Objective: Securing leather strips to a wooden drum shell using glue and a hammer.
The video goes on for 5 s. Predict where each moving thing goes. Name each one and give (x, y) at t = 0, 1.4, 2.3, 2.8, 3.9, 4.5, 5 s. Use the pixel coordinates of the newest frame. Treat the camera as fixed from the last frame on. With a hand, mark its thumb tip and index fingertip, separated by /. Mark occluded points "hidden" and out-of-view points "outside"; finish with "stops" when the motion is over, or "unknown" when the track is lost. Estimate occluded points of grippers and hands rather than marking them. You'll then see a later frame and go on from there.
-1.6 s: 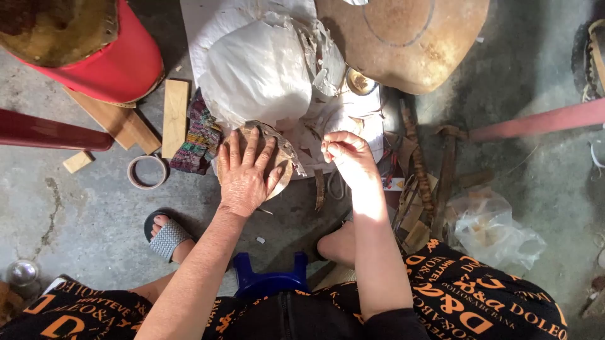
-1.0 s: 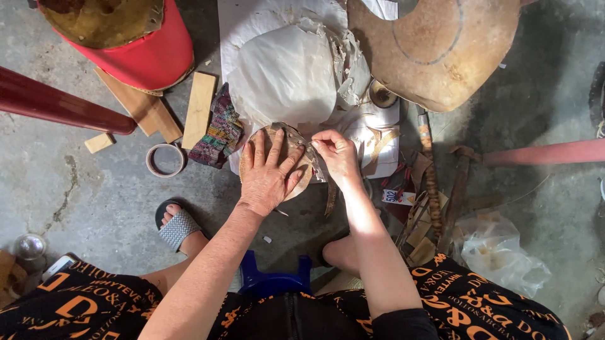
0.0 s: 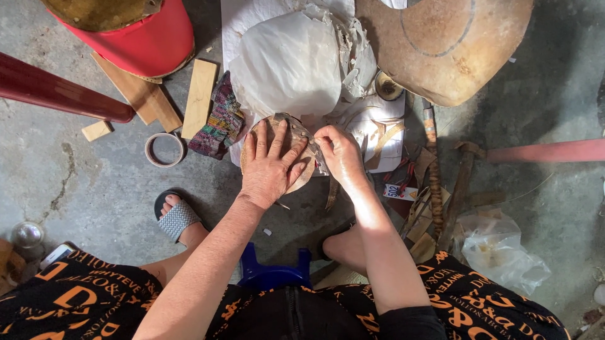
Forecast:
dark perforated leather strip: (311, 144) (311, 143) (306, 135) (303, 132) (304, 131) (302, 129) (306, 133)
right hand: (313, 139)/(314, 140) (312, 132)/(311, 130) (307, 125)/(307, 123) (305, 123)/(306, 124) (305, 123)/(303, 121) (306, 124)/(304, 123) (318, 129)/(316, 128)

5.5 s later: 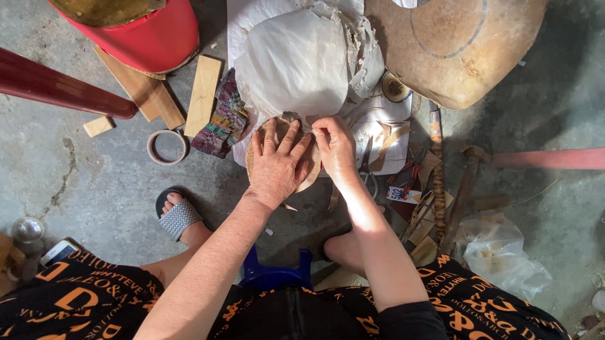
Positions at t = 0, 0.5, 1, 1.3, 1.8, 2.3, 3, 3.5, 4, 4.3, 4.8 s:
claw hammer with wooden handle: (466, 192) (466, 192) (466, 192) (466, 192) (466, 192) (466, 192) (461, 189) (475, 173) (380, 152) (342, 151) (350, 149)
dark perforated leather strip: (310, 132) (307, 127) (311, 127) (309, 126) (308, 125) (307, 125) (317, 145) (318, 145) (321, 142) stops
left hand: (306, 165)/(310, 136) (309, 155)/(308, 140) (308, 132)/(305, 130) (305, 132)/(302, 127) (304, 128)/(302, 128) (304, 129)/(303, 126) (306, 132)/(303, 130) stops
right hand: (314, 127)/(314, 126) (312, 126)/(313, 126) (316, 132)/(314, 127) (314, 126)/(312, 124) (309, 129)/(311, 126) (307, 124)/(311, 122) (445, 204)/(465, 203) (462, 170)/(461, 174) (365, 177)/(383, 160) (340, 178)/(353, 150) (342, 175)/(359, 148)

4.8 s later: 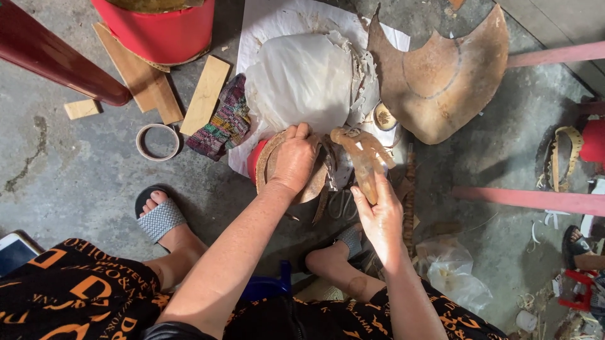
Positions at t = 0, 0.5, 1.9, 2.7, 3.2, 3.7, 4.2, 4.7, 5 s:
claw hammer with wooden handle: (365, 167) (355, 168) (350, 169) (352, 171) (348, 170) (349, 168) (351, 168) (350, 168) (365, 163)
right hand: (352, 190)/(372, 167) (347, 188)/(364, 161) (344, 189)/(360, 162) (345, 193)/(362, 165) (341, 190)/(357, 162) (341, 191)/(358, 164) (344, 191)/(362, 165) (343, 190)/(360, 162) (351, 183)/(373, 160)

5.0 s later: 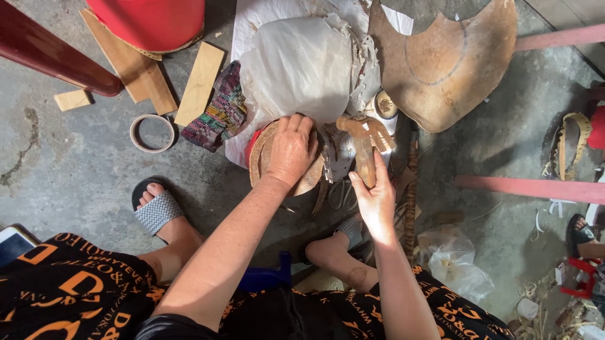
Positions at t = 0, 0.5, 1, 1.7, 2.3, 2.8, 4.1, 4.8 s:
claw hammer with wooden handle: (364, 154) (367, 152) (369, 165) (370, 175) stops
dark perforated leather strip: (326, 146) (323, 143) (323, 143) (317, 138) (319, 125) (335, 157) (332, 162) (332, 162)
left hand: (314, 138)/(312, 130) (287, 107)/(293, 100) (251, 120)/(254, 113) (274, 134)/(276, 116) (273, 138)/(267, 110) (257, 145)/(248, 126) (230, 88)/(231, 74) (241, 91)/(244, 80)
right hand: (349, 175)/(372, 150) (360, 158)/(370, 148) (361, 171)/(374, 159) (310, 146)/(320, 125) (318, 142)/(322, 127) (337, 159)/(342, 153) (380, 108)/(378, 112) (387, 116)/(386, 119)

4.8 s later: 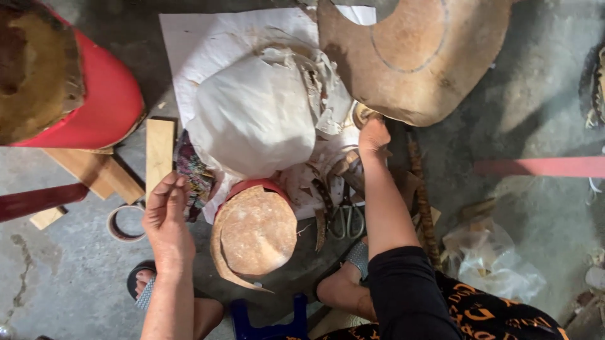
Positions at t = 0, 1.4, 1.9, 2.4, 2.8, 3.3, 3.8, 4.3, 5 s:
thin bamboo pin: hidden hidden hidden (385, 131) (364, 138) (224, 254) (234, 221) hidden hidden
left hand: (175, 188)/(174, 174) (144, 197)/(141, 179) (146, 198)/(142, 182) (127, 223)/(124, 206) (99, 262)/(89, 250) (235, 274)/(235, 260) (230, 223)/(230, 223) (242, 208)/(241, 209) (248, 197)/(244, 197)
right hand: (374, 121)/(374, 124) (363, 121)/(366, 115) (367, 119)/(367, 122) (374, 126)/(371, 117) (372, 134)/(376, 133) (241, 243)/(243, 236) (256, 199)/(255, 189) (259, 191)/(256, 183) (262, 189)/(260, 182)

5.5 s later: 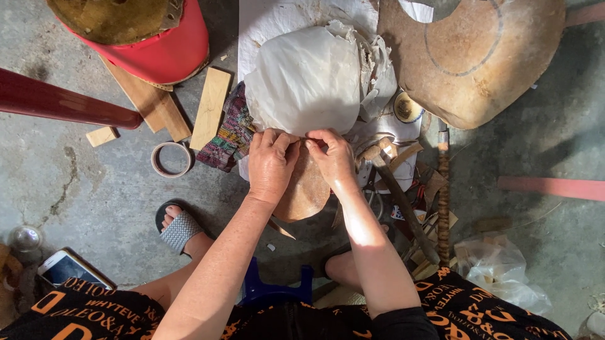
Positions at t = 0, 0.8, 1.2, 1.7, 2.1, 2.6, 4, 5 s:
claw hammer with wooden handle: (399, 196) (399, 196) (399, 196) (402, 202) (401, 199) (392, 166) (343, 179) (343, 179)
left hand: (298, 144)/(294, 143) (300, 146)/(297, 144) (300, 145)/(296, 145) (299, 147)/(293, 150) (300, 147)/(294, 147) (263, 129)/(264, 132) (248, 162)/(251, 162) (254, 168)/(258, 166)
right hand: (307, 143)/(308, 135) (308, 144)/(309, 135) (334, 139)/(329, 128) (378, 177)/(391, 169) (380, 176)/(390, 169) (387, 167)/(394, 162) (281, 154)/(277, 142) (280, 152)/(276, 144)

